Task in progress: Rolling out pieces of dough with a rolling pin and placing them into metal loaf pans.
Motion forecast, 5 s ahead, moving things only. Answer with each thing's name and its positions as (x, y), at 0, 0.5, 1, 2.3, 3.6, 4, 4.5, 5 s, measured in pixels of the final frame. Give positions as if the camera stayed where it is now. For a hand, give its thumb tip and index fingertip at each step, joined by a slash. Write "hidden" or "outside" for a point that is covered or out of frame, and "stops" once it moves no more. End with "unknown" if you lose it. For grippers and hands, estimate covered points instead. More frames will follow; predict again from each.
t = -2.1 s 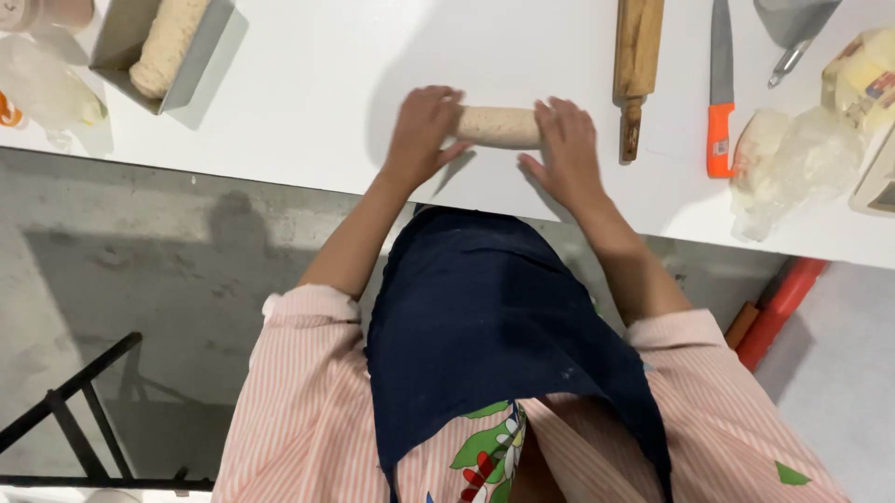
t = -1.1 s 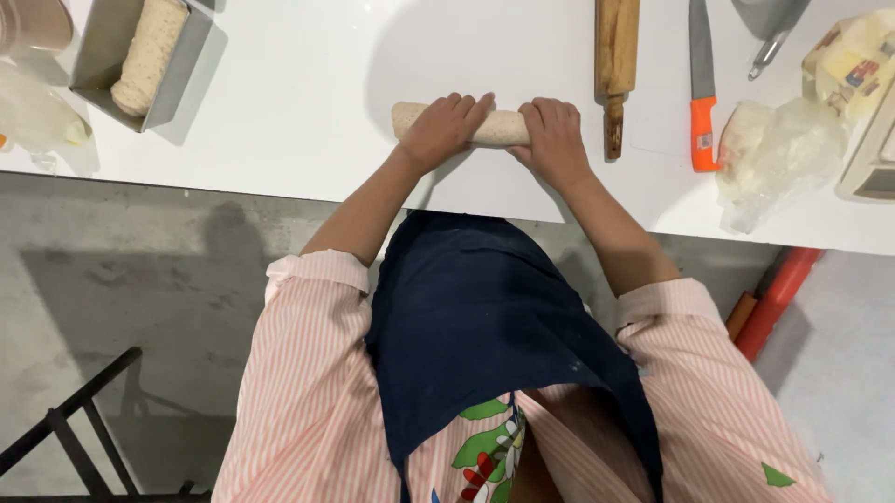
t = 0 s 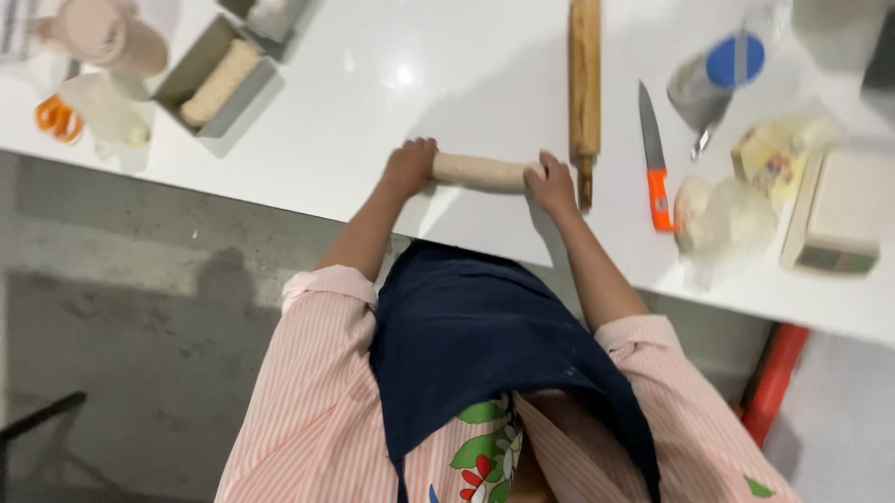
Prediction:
long dough log: (480, 173) (487, 171) (452, 90) (436, 122) (442, 131) (433, 137) (444, 143) (449, 150)
longer metal loaf pan: (270, 18) (270, 18) (270, 18) (392, 102) (448, 118) (442, 124) (454, 129) (455, 138)
left hand: (434, 180)/(430, 150) (444, 170)/(445, 147) (398, 136)/(401, 123) (380, 124)/(385, 118) (475, 169)/(484, 144) (453, 165)/(466, 145) (447, 162)/(462, 136) (428, 150)/(421, 130)
right hand: (529, 173)/(544, 152) (526, 164)/(529, 157) (490, 76)/(493, 51) (471, 138)/(470, 108) (491, 168)/(498, 151) (481, 183)/(492, 149) (484, 181)/(489, 148) (483, 187)/(500, 161)

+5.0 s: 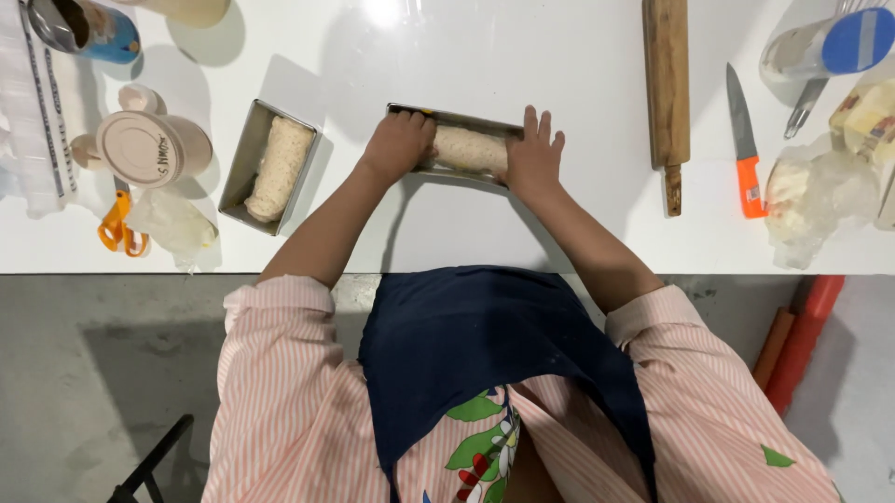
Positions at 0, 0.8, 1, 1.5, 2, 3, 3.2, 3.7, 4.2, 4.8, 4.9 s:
long dough log: (456, 148) (455, 148) (457, 146) (453, 139) (462, 149) (434, 126) (432, 127) (406, 20) (419, 31) (415, 103) (415, 103)
short thick dough log: (278, 169) (278, 169) (278, 169) (278, 169) (314, 155) (395, 111) (398, 115) (369, 23) (380, 65) (397, 120) (399, 120)
longer metal loaf pan: (456, 148) (460, 147) (463, 145) (465, 136) (474, 146) (450, 126) (450, 126) (426, 23) (436, 31) (441, 115) (441, 115)
shorter metal loaf pan: (270, 166) (270, 166) (270, 166) (270, 166) (306, 158) (391, 111) (394, 114) (365, 24) (377, 62) (393, 121) (396, 121)
left hand: (434, 152)/(422, 131) (455, 179)/(446, 142) (454, 182)/(424, 131) (468, 183)/(429, 127) (335, 144)/(290, 120) (354, 154)/(346, 128) (359, 159)/(355, 134) (332, 78)/(324, 42) (340, 114)/(335, 84) (392, 119)/(362, 97) (397, 102)/(362, 87)
right hand: (498, 182)/(513, 149) (487, 156)/(484, 149) (498, 150)/(489, 143) (504, 159)/(494, 150) (540, 127)/(536, 123) (479, 166)/(490, 133) (480, 170)/(491, 136) (470, 67)/(472, 52) (476, 88)/(481, 72) (476, 116)/(468, 105) (447, 121)/(434, 109)

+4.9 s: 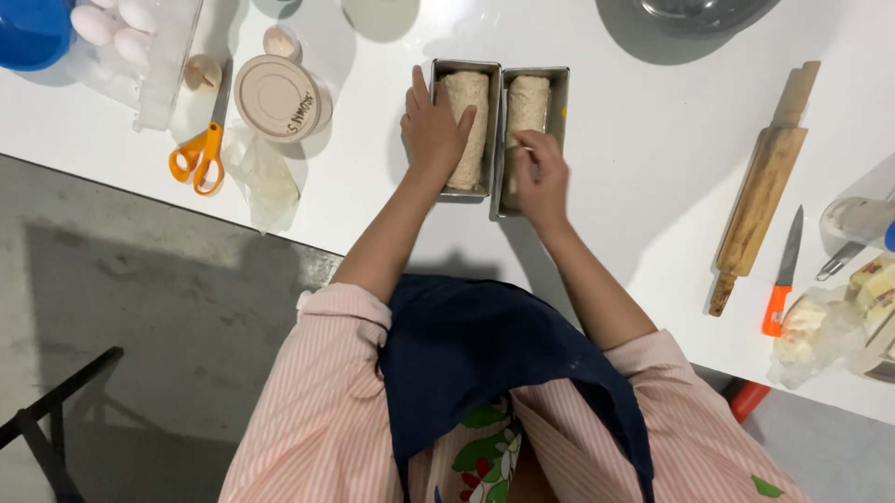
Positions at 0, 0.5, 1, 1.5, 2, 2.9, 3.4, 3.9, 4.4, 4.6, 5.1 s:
long dough log: (526, 129) (526, 129) (526, 129) (526, 129) (526, 129) (526, 129) (535, 136) (548, 137) (527, 143) (547, 140) (608, 123)
short thick dough log: (466, 129) (467, 126) (463, 128) (471, 133) (469, 131) (466, 132) (469, 131) (488, 124) (476, 135) (485, 127) (557, 106)
longer metal loaf pan: (533, 142) (533, 142) (533, 142) (533, 142) (533, 142) (529, 142) (534, 139) (554, 138) (528, 144) (550, 139) (614, 121)
shorter metal loaf pan: (463, 129) (463, 125) (459, 129) (463, 134) (462, 131) (460, 133) (461, 129) (482, 125) (470, 134) (479, 126) (553, 99)
left hand: (475, 113)/(445, 87) (477, 98)/(444, 77) (470, 104)/(444, 72) (464, 94)/(458, 84) (472, 129)/(476, 100) (482, 140)/(474, 96) (480, 144)/(474, 95) (478, 132)/(458, 85) (442, 144)/(439, 129) (448, 138)/(438, 126) (514, 136)/(506, 94)
right hand: (525, 149)/(517, 134) (505, 124)/(504, 90) (495, 125)/(498, 87) (497, 126)/(499, 89) (497, 123)/(498, 92) (559, 119)/(556, 94) (517, 135)/(516, 94) (595, 146)/(597, 118) (553, 181)/(552, 161) (562, 182)/(565, 156) (619, 174)/(614, 151)

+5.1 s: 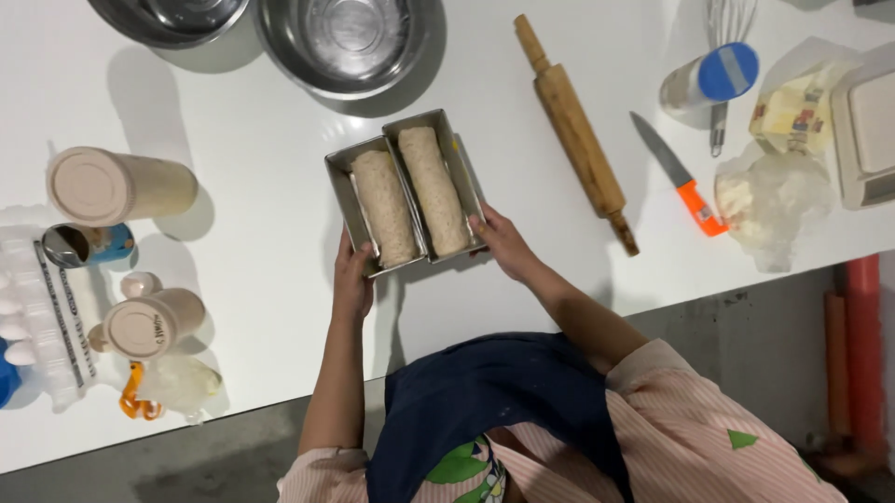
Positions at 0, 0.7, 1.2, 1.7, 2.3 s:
long dough log: (434, 190) (383, 201) (278, 206) (291, 202) hidden
short thick dough log: (383, 207) (336, 220) (222, 229) stops
longer metal loaf pan: (436, 186) (382, 200) (278, 205) (292, 204) (300, 176)
shorter metal loaf pan: (376, 205) (331, 222) (213, 229) stops
left hand: (368, 247)/(353, 218) (320, 240)/(309, 230) (316, 243)/(259, 228) (325, 250)/(322, 219) (284, 11)/outside
right hand: (471, 217)/(467, 198) (419, 218)/(418, 198) (349, 206)/(341, 193) (424, 113)/(426, 104) (596, 192)/(621, 163)

